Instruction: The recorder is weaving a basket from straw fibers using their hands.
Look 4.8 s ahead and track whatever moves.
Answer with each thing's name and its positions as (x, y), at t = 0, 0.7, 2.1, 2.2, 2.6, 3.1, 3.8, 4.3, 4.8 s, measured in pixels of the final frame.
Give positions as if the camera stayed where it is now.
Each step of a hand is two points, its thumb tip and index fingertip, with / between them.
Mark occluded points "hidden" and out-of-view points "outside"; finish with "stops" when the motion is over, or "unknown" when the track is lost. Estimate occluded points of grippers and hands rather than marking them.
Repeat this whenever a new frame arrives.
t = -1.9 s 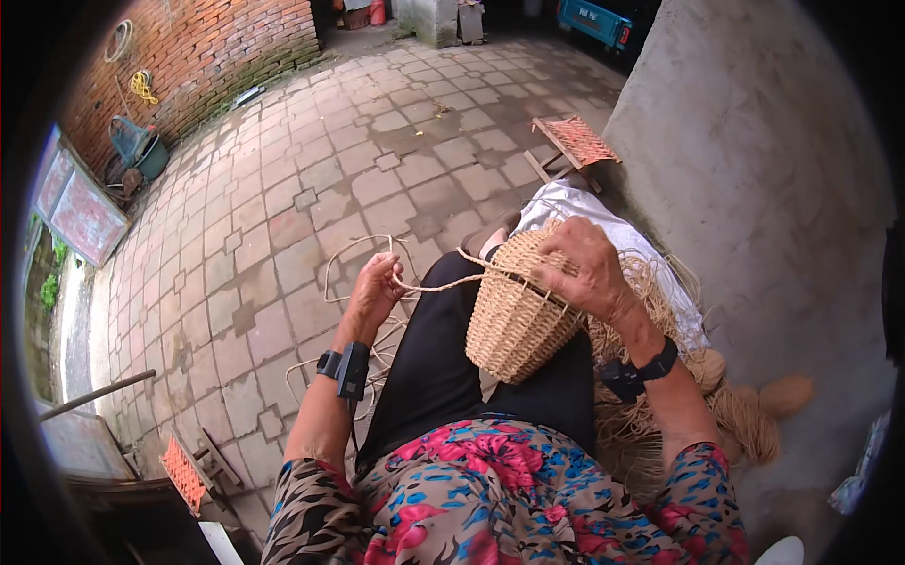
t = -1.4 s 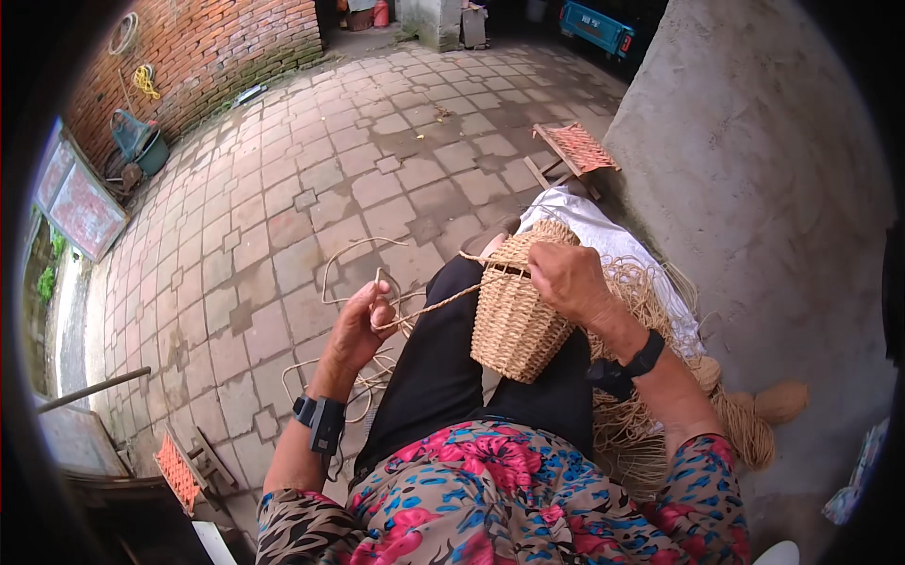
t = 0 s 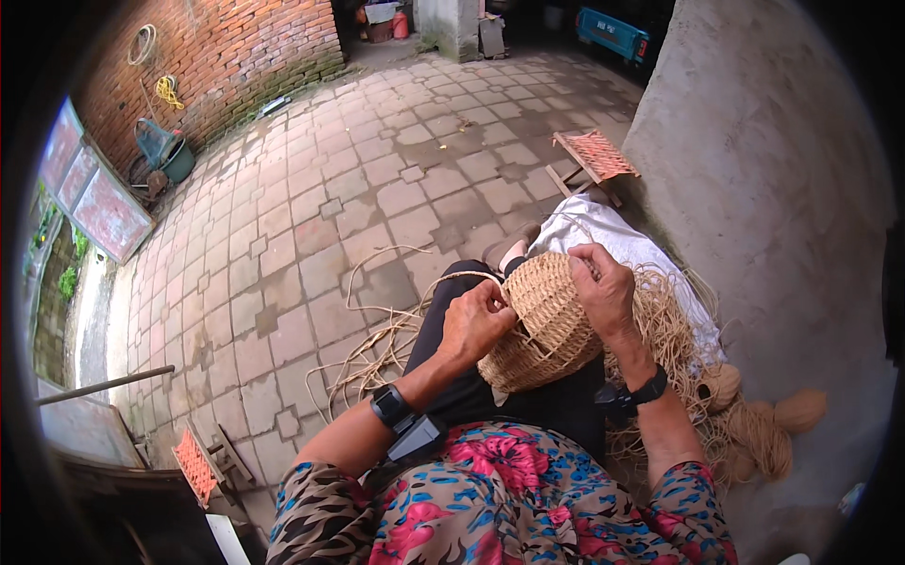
woven straw basket: (546, 325) (542, 318) (540, 322) (540, 321) (541, 322) (542, 321) (546, 320) (531, 318) (522, 325)
long twisted straw strand: (462, 275) (464, 286) (469, 288) (468, 287) (505, 312) (507, 313) (521, 330) (522, 320) (459, 281)
left hand: (504, 310)/(497, 303) (515, 331)/(511, 338) (455, 278)/(458, 270) (448, 270)/(446, 258) (505, 293)/(504, 296) (509, 298)/(505, 295) (513, 307)/(511, 298) (510, 310)/(504, 313) (440, 266)/(434, 272)
right hand: (574, 259)/(573, 254) (564, 264)/(563, 246) (577, 268)/(574, 253) (578, 268)/(575, 253) (578, 270)/(577, 256) (579, 270)/(576, 256) (578, 261)/(575, 244) (544, 243)/(542, 239) (527, 242)/(525, 236)

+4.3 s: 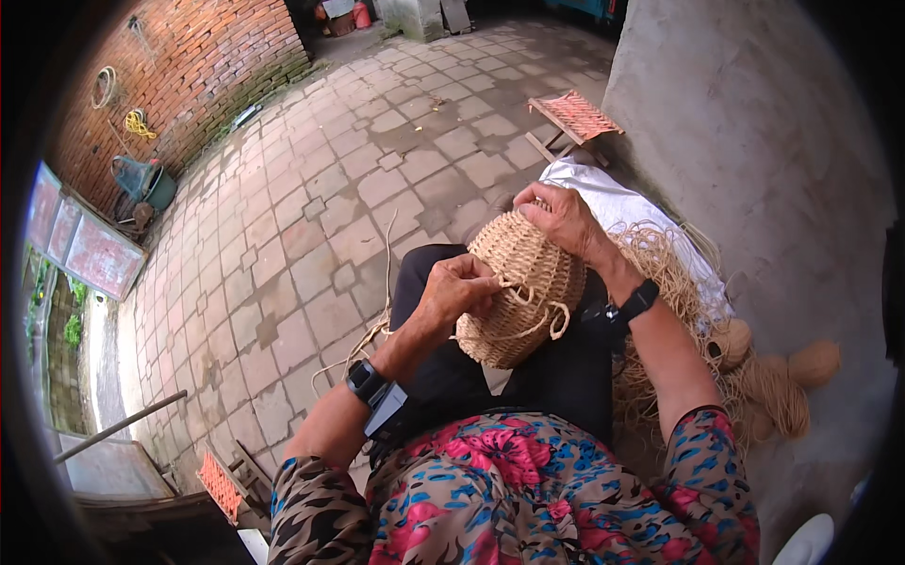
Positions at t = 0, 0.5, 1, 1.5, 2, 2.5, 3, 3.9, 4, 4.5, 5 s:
long twisted straw strand: (512, 291) (442, 260) (420, 260) (438, 270) (457, 272) (473, 280) (460, 275) (334, 276) (310, 266) (455, 282) (427, 251)
left hand: (498, 283)/(493, 286) (420, 246)/(415, 254) (392, 228)/(388, 234) (415, 253)/(413, 242) (434, 264)/(432, 265) (465, 287)/(470, 275) (433, 264)/(431, 264) (249, 263)/(249, 263) (233, 280)/(231, 269) (459, 291)/(452, 270) (490, 290)/(497, 272)

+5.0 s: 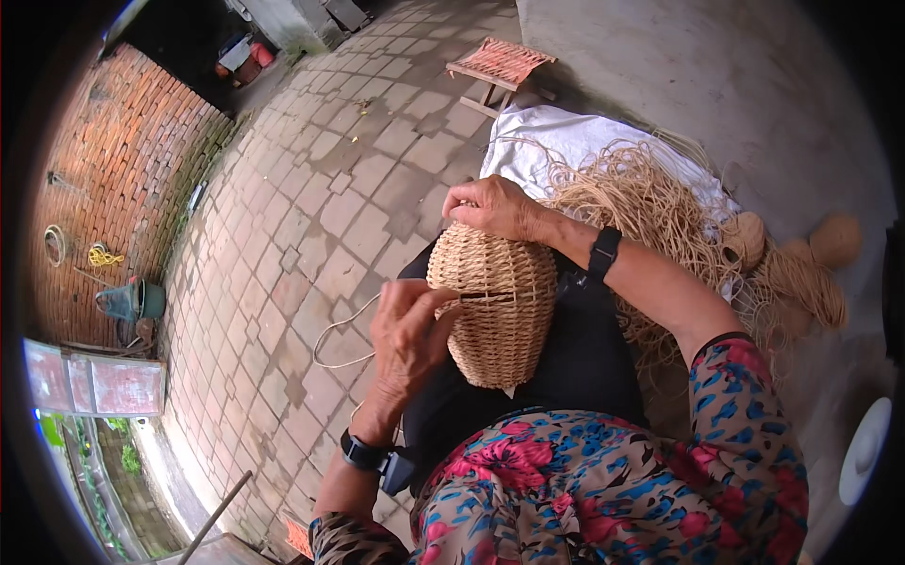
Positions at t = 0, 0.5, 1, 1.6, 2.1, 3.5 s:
long twisted straw strand: (371, 305) (400, 309) (397, 303) (382, 290) (383, 317) (378, 357)
left hand: (453, 314)/(450, 295) (515, 321)/(531, 300) (397, 300)/(418, 294) (418, 301)/(434, 290) (451, 294)/(446, 298) (376, 350)/(378, 359)
right hand: (456, 216)/(451, 214) (453, 216)/(449, 214) (465, 212)/(461, 213) (486, 208)/(481, 207) (485, 217)/(477, 216) (490, 215)/(489, 211)

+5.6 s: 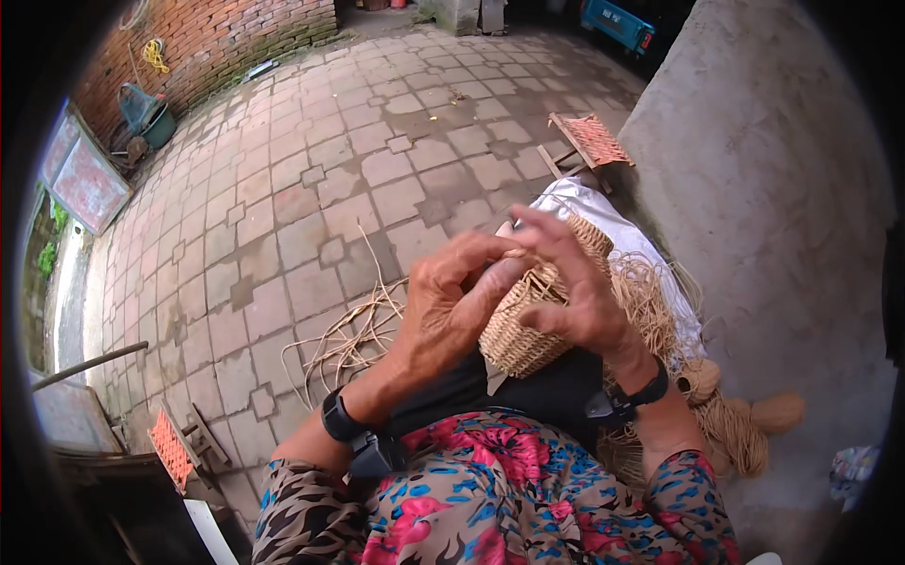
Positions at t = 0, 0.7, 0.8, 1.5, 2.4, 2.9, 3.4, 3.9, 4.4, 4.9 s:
woven straw basket: (543, 299) (543, 311) (526, 310) (528, 298) (534, 299) (534, 300) (521, 314) (522, 315) (521, 320) (524, 322)
long twisted straw strand: (534, 273) (585, 311) (573, 300) (567, 283) (565, 302) (562, 307) (543, 280) (440, 249) (496, 279) (443, 275)
left hand: (518, 261)/(521, 255) (511, 296)/(536, 275) (503, 300)/(523, 283) (508, 257)/(508, 251) (531, 279)/(538, 273) (531, 287)/(538, 278) (515, 272)/(516, 265) (393, 203)/(391, 195) (489, 281)/(492, 273) (402, 257)/(405, 242)
right hand: (527, 280)/(527, 220) (610, 259)/(593, 262) (588, 257)/(572, 260) (577, 287)/(575, 277) (563, 273)/(545, 303) (568, 269)/(543, 303) (534, 233)/(529, 236) (541, 230)/(537, 237) (545, 232)/(543, 240) (550, 236)/(546, 242)

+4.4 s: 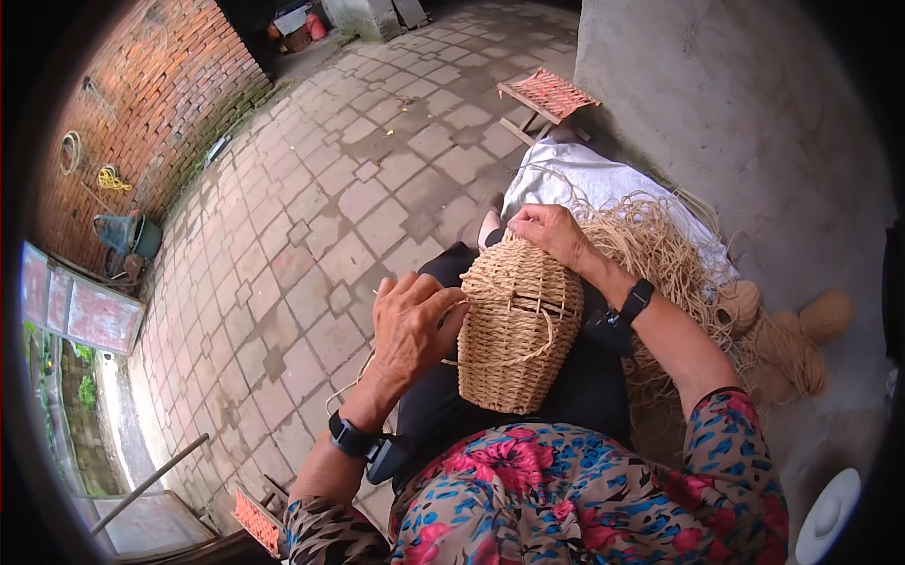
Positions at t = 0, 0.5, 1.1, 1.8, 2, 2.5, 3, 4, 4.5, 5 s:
woven straw basket: (516, 323) (522, 324) (520, 325) (522, 325) (518, 324) (526, 323) (532, 307) (535, 313) (528, 310) (526, 305)
long twisted straw strand: (465, 302) (423, 307) (370, 353) (418, 333) (454, 315) (448, 316) (457, 295) (448, 282) (449, 267) (451, 267)
left hand: (459, 307)/(458, 300) (380, 304)/(377, 289) (272, 325)/(271, 316) (406, 316)/(403, 296) (445, 317)/(440, 326) (434, 306)/(448, 325) (480, 316)/(491, 319) (498, 308)/(486, 303) (481, 290)/(480, 287) (477, 301)/(475, 292)
right hand: (512, 226)/(515, 233) (520, 227)/(520, 233) (517, 226)/(521, 233) (515, 227)/(518, 228) (512, 228)/(515, 229) (525, 223)/(530, 224) (554, 214)/(556, 212) (569, 232)/(569, 225) (552, 216)/(557, 214) (536, 208)/(539, 208)

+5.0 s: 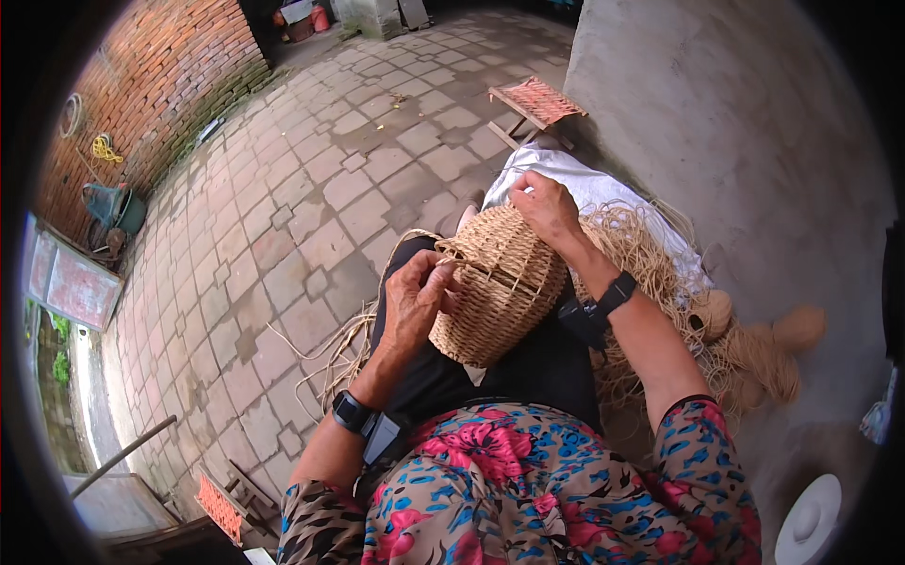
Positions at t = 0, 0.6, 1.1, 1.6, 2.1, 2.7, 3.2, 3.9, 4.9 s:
long twisted straw strand: (430, 236) (424, 235) (421, 235) (420, 236) (419, 239) (426, 238) (477, 228) (403, 277) (451, 253)
left hand: (452, 268)/(451, 263) (452, 264)/(458, 251) (470, 282)/(483, 273) (474, 281)/(471, 280) (471, 288)/(475, 283) (480, 288)/(484, 283) (489, 192)/(470, 164) (382, 272)/(379, 269) (480, 273)/(464, 277)
right hand: (514, 192)/(517, 193) (509, 190)/(507, 193) (503, 191)/(505, 193) (499, 195)/(504, 194) (496, 194)/(503, 193) (493, 195)/(500, 192) (498, 196)/(504, 196) stops

